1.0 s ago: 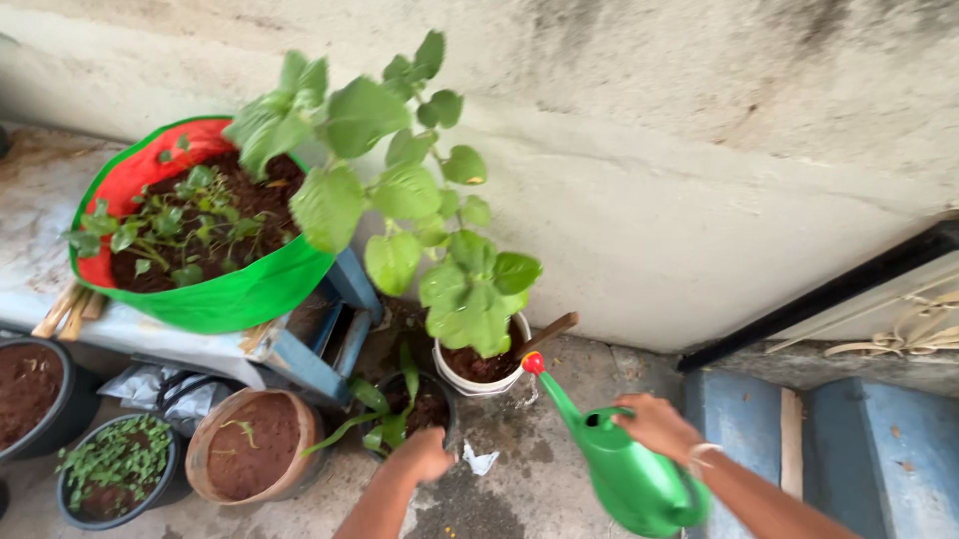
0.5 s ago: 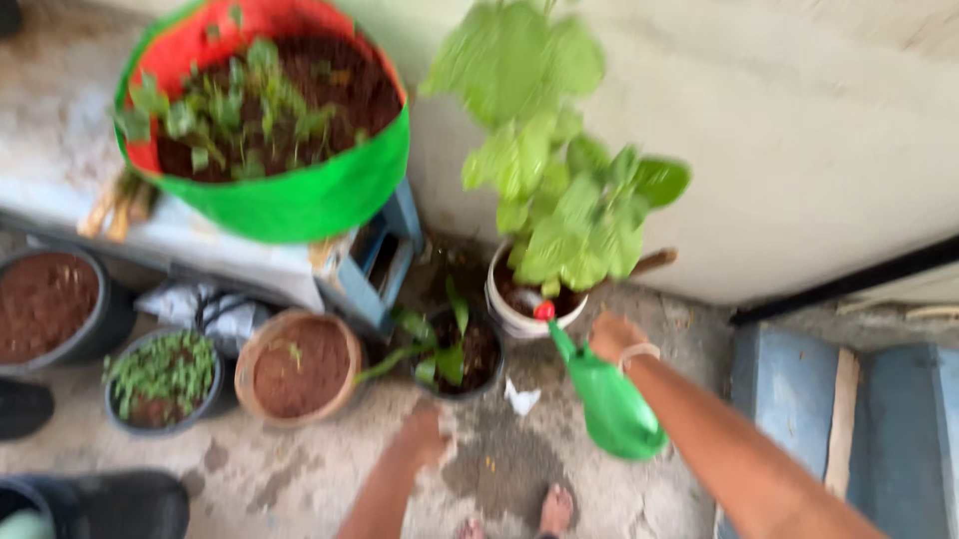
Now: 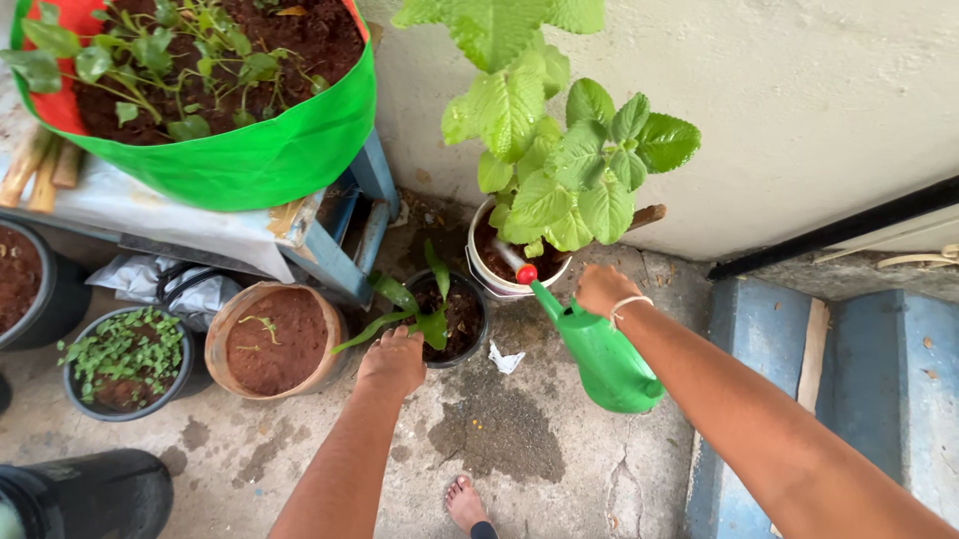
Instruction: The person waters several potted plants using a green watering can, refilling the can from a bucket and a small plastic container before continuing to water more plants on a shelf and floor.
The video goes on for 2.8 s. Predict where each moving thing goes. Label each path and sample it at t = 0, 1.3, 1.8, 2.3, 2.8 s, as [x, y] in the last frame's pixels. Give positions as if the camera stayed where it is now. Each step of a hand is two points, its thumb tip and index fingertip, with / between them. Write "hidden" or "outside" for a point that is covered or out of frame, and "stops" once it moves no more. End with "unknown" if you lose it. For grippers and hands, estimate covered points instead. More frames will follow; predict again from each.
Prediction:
green watering can: [607, 359] [622, 367] [642, 369] [658, 363] [655, 351]
left hand: [417, 363]/[415, 338] [434, 354]/[432, 327] [422, 356]/[424, 330] [420, 359]/[421, 333] [389, 394]/[391, 370]
right hand: [579, 293]/[585, 290] [590, 295]/[597, 294] [609, 299]/[617, 298] [627, 289]/[634, 285] [626, 276]/[628, 269]

